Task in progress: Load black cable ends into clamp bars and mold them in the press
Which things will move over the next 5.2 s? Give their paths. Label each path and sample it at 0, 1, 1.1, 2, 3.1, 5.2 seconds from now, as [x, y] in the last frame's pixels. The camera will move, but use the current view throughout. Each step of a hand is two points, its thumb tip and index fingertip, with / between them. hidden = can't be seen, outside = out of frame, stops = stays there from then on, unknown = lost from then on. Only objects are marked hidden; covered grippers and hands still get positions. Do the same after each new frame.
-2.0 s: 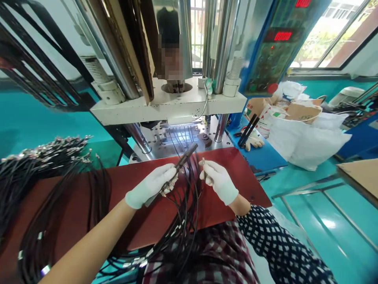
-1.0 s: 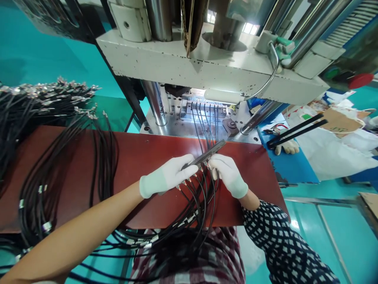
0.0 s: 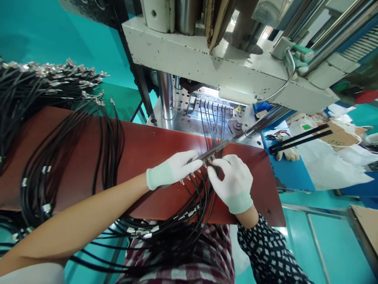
metal clamp bar: [201, 158] [195, 162] [194, 163] [195, 162] [204, 165] [216, 162]
metal clamp bar: [211, 106] [211, 106] [211, 106] [211, 106] [211, 106] [213, 131]
bundle of black cables: [198, 204] [188, 212] [189, 212] [185, 215] [197, 210] [216, 206]
bundle of black cables: [110, 154] [110, 154] [110, 154] [110, 154] [110, 154] [175, 163]
left hand: [204, 161]/[193, 168] [203, 160]/[193, 169] [203, 160]/[193, 169] [202, 158]/[193, 167] [213, 170]/[201, 175] [168, 148]/[176, 157]
right hand: [213, 165]/[215, 163] [203, 170]/[203, 174] [201, 171]/[202, 170] [191, 177]/[195, 182] [225, 158]/[217, 156] [219, 136]/[218, 136]

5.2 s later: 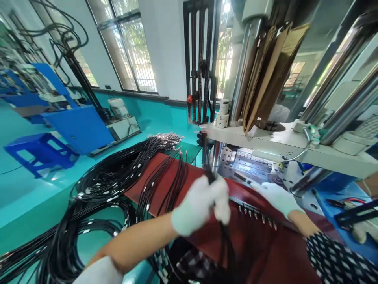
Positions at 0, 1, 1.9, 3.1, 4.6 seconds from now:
metal clamp bar: [251, 182] [251, 194] [245, 189] [250, 193] [247, 194]
bundle of black cables: [217, 201] [134, 131] hidden hidden hidden
left hand: [218, 181]/[222, 189] [156, 117]/[151, 122] [236, 184]/[238, 186] [236, 185]/[238, 187] [235, 188]/[237, 188]
right hand: [256, 186]/[255, 186] [253, 196]/[255, 195] [255, 192]/[251, 188] [275, 209]/[271, 201] [286, 205]/[286, 208]

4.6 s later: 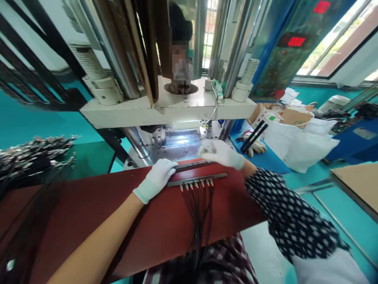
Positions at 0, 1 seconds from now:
metal clamp bar: [188, 166] [199, 166]
bundle of black cables: [199, 221] [204, 233]
left hand: [174, 168]/[178, 166] [191, 175]/[190, 170]
right hand: [214, 165]/[215, 166] [310, 218]/[298, 211]

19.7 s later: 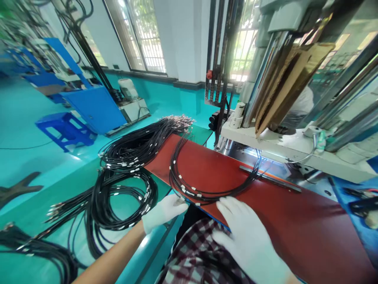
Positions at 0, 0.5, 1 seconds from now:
bundle of black cables: [204, 197] [199, 183] [221, 180]
left hand: [188, 207]/[187, 206] [175, 179]/[187, 186] [236, 187]/[234, 198]

